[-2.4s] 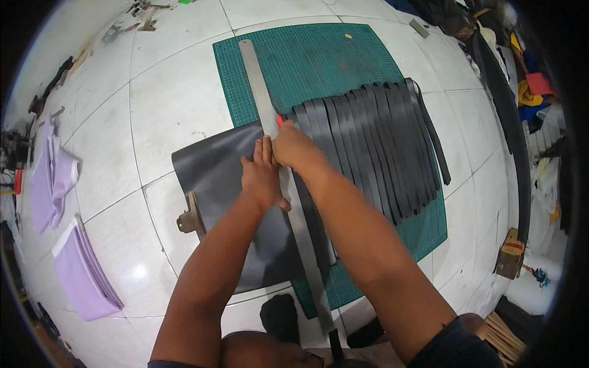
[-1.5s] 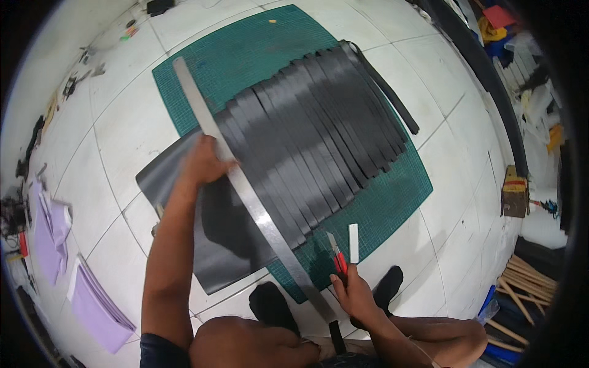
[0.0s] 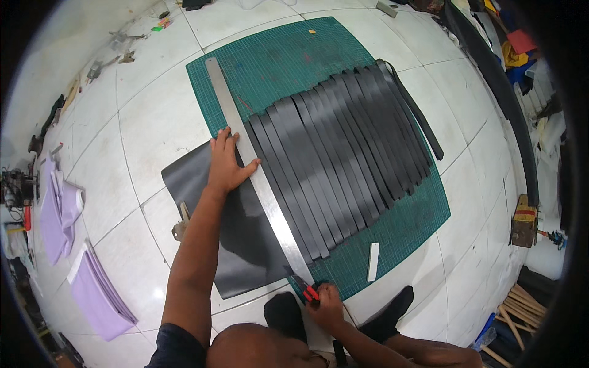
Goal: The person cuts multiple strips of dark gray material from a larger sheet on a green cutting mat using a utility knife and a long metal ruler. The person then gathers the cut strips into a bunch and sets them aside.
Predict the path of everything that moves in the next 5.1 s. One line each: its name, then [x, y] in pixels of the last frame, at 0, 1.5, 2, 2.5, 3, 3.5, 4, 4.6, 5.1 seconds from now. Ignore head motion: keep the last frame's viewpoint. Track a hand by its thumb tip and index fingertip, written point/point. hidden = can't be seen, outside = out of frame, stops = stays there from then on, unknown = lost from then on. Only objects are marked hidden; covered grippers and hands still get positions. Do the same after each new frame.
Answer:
long metal ruler: [257, 175] [261, 168] [255, 163] [255, 163] [261, 181] [261, 181] [261, 181] [265, 196] [264, 196]
red utility knife: [308, 291] [280, 114] [265, 114] [265, 115] [285, 110] [261, 129] [352, 248] [330, 266] [329, 267]
small white spacer strip: [373, 262] [266, 154] [253, 146] [252, 143] [256, 147] [255, 141] [324, 263] [317, 279] [317, 279]
left hand: [257, 162]/[236, 134] [250, 157]/[239, 137] [249, 162]/[237, 140] [249, 163]/[237, 140] [247, 160]/[237, 139] [249, 161]/[236, 138] [254, 195]/[233, 134] stops
right hand: [310, 301]/[318, 289] [262, 140]/[278, 129] [256, 139]/[265, 128] [256, 139]/[264, 126] [267, 137]/[277, 132] [265, 153]/[276, 141] [330, 263]/[339, 258] [318, 280]/[328, 273] [318, 280]/[329, 273]

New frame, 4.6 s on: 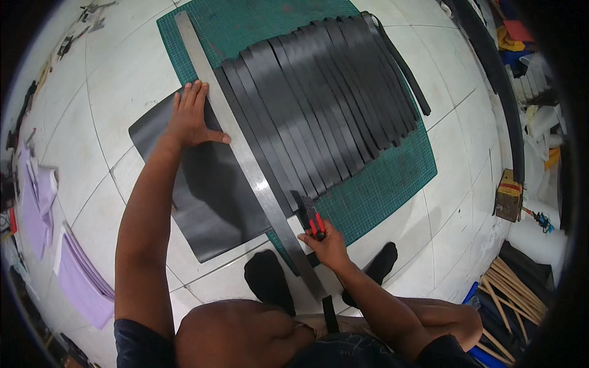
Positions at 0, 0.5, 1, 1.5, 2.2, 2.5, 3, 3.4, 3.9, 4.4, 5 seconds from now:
long metal ruler: [239, 147] [238, 146] [234, 134] stops
red utility knife: [313, 221] [312, 223] [344, 169] [227, 83] [260, 157] [308, 247] [268, 123] [222, 82] [262, 163] [312, 244] [227, 79]
small white spacer strip: [300, 234] [300, 235] [345, 211] stops
right hand: [301, 237]/[311, 230] [300, 237]/[312, 229] [331, 181]/[342, 176] [224, 99]/[237, 93] [261, 180]/[273, 169] [308, 260]/[318, 253] [265, 145]/[279, 140] [221, 97]/[235, 92] [266, 185]/[275, 175] [312, 258]/[324, 252] [221, 97]/[236, 90]

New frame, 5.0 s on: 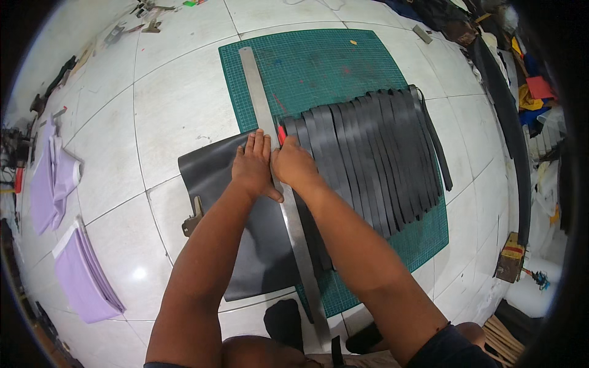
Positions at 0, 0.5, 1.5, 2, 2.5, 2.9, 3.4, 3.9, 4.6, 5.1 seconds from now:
red utility knife: [282, 134] [291, 180] [350, 298] [346, 294] [304, 210] [301, 213] [328, 309] [338, 298] [308, 296] [323, 286]
left hand: [275, 202]/[265, 137] [274, 201]/[264, 135] [273, 130]/[267, 121] [275, 134]/[271, 121] [273, 210]/[269, 150] [274, 210]/[281, 151] [272, 209]/[282, 150] [273, 131]/[268, 118] [269, 162]/[258, 137] [270, 164]/[261, 137]
right hand: [274, 151]/[287, 146] [288, 200]/[299, 189] [340, 310]/[349, 306] [333, 307]/[342, 303] [293, 229]/[304, 225] [294, 232]/[304, 227] [323, 322]/[333, 319] [330, 314]/[340, 309] [303, 311]/[317, 297] [313, 296]/[328, 284]

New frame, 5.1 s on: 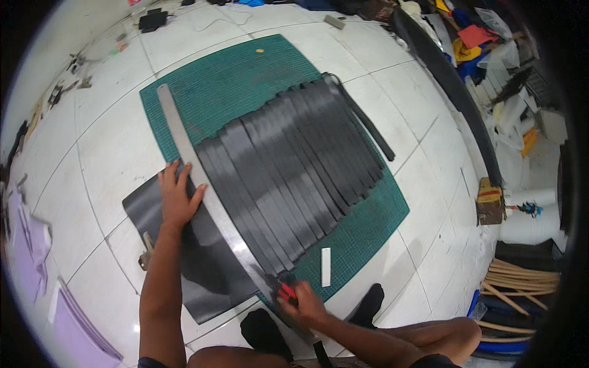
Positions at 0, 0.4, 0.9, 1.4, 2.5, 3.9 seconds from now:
red utility knife: [283, 289] [396, 151] [430, 234] [417, 200] [419, 190] [419, 190]
left hand: [203, 187]/[189, 164] [203, 187]/[188, 164] [184, 184]/[174, 156] [251, 172]/[240, 149] [312, 81]/[303, 72] [314, 82]/[303, 77]
right hand: [281, 301]/[293, 286] [399, 174]/[407, 159] [416, 245]/[425, 241] [403, 208]/[408, 209] [381, 113]/[394, 115] [381, 117]/[395, 116]

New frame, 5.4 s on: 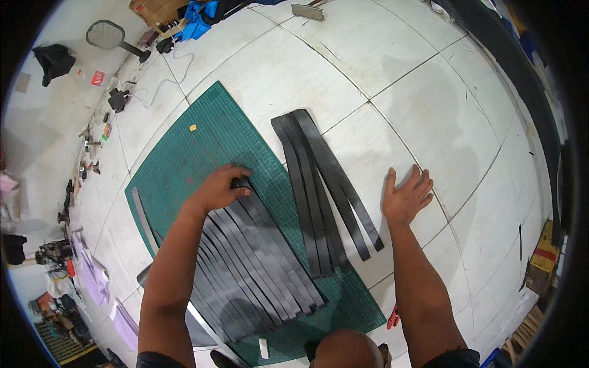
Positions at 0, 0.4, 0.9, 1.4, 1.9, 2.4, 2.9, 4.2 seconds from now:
bunch of dark gray strips: [281, 241] [290, 236] [301, 196] [330, 187] [335, 182] [335, 182] [323, 193] [325, 206]
left hand: [247, 193]/[248, 175] [278, 182]/[278, 171] [289, 132]/[276, 111] [336, 223]/[301, 209] [236, 196]/[225, 177] [236, 202]/[237, 194] [296, 133]/[295, 119] [309, 157]/[310, 145]

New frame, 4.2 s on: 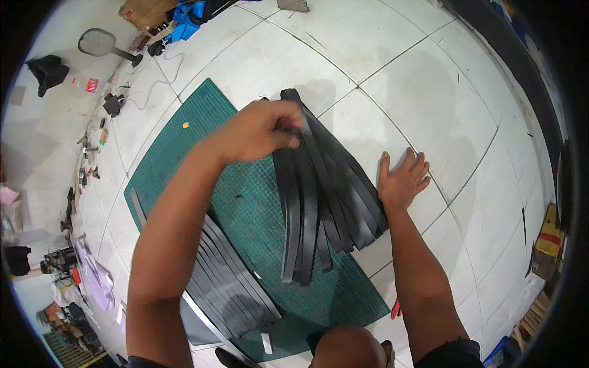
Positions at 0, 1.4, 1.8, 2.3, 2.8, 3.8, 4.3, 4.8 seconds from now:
left hand: [293, 144]/[294, 132] [246, 242]/[250, 227] [280, 116]/[278, 98] [193, 226]/[192, 210] [196, 231]/[195, 221] [210, 162]/[206, 142] [185, 237]/[186, 222] [188, 239]/[187, 233]

